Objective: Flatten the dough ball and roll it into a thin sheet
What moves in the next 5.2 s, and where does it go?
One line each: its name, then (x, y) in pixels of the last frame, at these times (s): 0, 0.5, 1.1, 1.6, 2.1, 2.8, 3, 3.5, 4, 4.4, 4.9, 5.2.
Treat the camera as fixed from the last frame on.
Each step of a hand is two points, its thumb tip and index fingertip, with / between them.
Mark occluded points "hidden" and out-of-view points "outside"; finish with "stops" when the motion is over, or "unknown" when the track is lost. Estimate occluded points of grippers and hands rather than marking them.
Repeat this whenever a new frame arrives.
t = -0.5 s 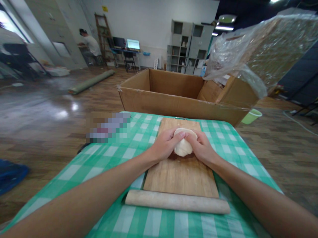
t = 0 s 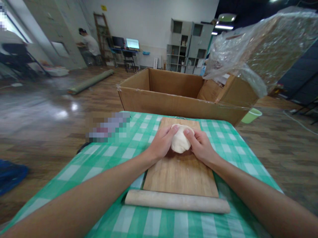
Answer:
left hand: (181, 126)/(184, 134) (178, 123)/(181, 135) (178, 123)/(183, 130) (186, 133)/(184, 134) (184, 131)/(181, 129) (186, 133)/(185, 142) (185, 132)/(185, 141) (181, 127)/(181, 139) (179, 124)/(179, 137) (182, 127)/(183, 141) (186, 133)/(182, 142) (186, 133)/(183, 143)
right hand: (185, 130)/(183, 141) (187, 129)/(187, 145) (192, 126)/(187, 140) (181, 132)/(180, 134) (182, 131)/(179, 134) (185, 131)/(182, 142) (184, 132)/(181, 142) (187, 130)/(184, 142) (189, 128)/(189, 144) (194, 126)/(187, 140) (181, 134)/(180, 141) (183, 133)/(183, 144)

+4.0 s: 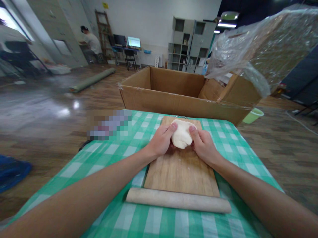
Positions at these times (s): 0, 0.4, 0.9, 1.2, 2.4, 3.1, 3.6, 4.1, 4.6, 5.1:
left hand: (180, 123)/(180, 136) (183, 126)/(184, 140) (187, 132)/(183, 141) (187, 132)/(184, 142) (180, 124)/(182, 138) (178, 122)/(182, 134) (186, 131)/(186, 136) (188, 133)/(186, 136) (186, 131)/(185, 135) (182, 128)/(180, 135)
right hand: (190, 128)/(190, 143) (195, 125)/(188, 139) (182, 133)/(181, 140) (184, 132)/(184, 143) (188, 127)/(187, 145) (190, 126)/(193, 145) (183, 132)/(181, 138) (183, 134)/(181, 140) (185, 132)/(183, 140) (185, 129)/(184, 140)

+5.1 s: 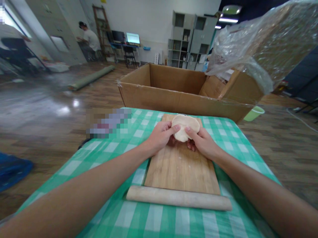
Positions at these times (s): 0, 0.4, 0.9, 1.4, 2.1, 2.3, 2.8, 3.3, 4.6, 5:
left hand: (183, 126)/(180, 133) (180, 121)/(178, 132) (178, 121)/(176, 130) (186, 131)/(184, 127) (189, 133)/(185, 137) (187, 131)/(183, 137) (185, 126)/(183, 137) (182, 123)/(181, 131) (183, 125)/(182, 133) (187, 133)/(183, 136)
right hand: (185, 127)/(185, 138) (188, 126)/(189, 137) (188, 125)/(192, 141) (188, 125)/(187, 136) (184, 131)/(183, 138) (184, 132)/(183, 140) (185, 129)/(183, 137) (189, 127)/(191, 140) (183, 132)/(185, 137) (183, 133)/(185, 137)

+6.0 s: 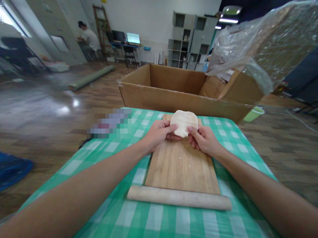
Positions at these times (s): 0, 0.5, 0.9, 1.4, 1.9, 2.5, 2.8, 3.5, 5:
white dough: (184, 123) (182, 122) (181, 120) (179, 120) (185, 127) (181, 134) (181, 136) (181, 138) (187, 127)
left hand: (180, 127)/(182, 128) (177, 124)/(179, 126) (175, 122)/(178, 124) (174, 121)/(176, 121) (186, 130)/(183, 131) (184, 127)/(182, 132) (185, 128)/(183, 134) (187, 131)/(183, 134) (187, 130)/(185, 126)
right hand: (188, 127)/(189, 139) (190, 125)/(189, 136) (188, 126)/(189, 134) (188, 130)/(193, 115) (190, 126)/(189, 128) (188, 128)/(185, 124) (188, 129)/(185, 129) (184, 134)/(185, 135) (183, 136)/(187, 144)

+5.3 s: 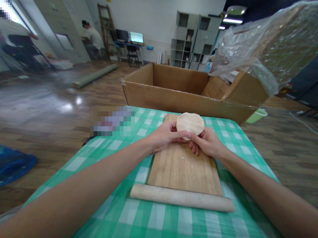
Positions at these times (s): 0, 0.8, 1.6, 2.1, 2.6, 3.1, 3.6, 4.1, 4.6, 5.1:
left hand: (193, 135)/(191, 132) (188, 133)/(186, 130) (189, 132)/(183, 128) (189, 132)/(185, 127) (190, 138)/(188, 128) (192, 138)/(189, 130) (191, 135)/(187, 137) (190, 134)/(187, 136) (188, 128)/(185, 130) (188, 130)/(186, 132)
right hand: (186, 134)/(191, 148) (185, 139)/(187, 148) (188, 131)/(189, 143) (187, 134)/(187, 137) (186, 138)/(188, 143) (187, 134)/(188, 142) (187, 134)/(188, 142) (188, 133)/(188, 139) (189, 129)/(188, 133) (191, 131)/(193, 140)

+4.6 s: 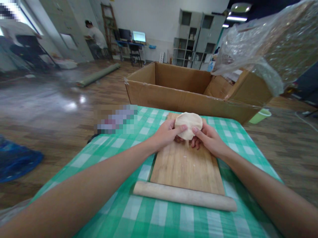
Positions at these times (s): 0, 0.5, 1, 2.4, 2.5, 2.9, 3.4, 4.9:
left hand: (191, 127)/(188, 129) (191, 129)/(189, 132) (190, 128)/(187, 131) (193, 136)/(188, 133) (194, 136)/(189, 132) (194, 138)/(190, 132) (194, 140)/(193, 127) (190, 129)/(190, 129)
right hand: (192, 129)/(190, 132) (193, 130)/(195, 139) (193, 129)/(193, 136) (189, 134)/(190, 139) (190, 133)/(191, 138) (188, 136)/(188, 137) (189, 137)/(190, 138) (194, 128)/(193, 137)

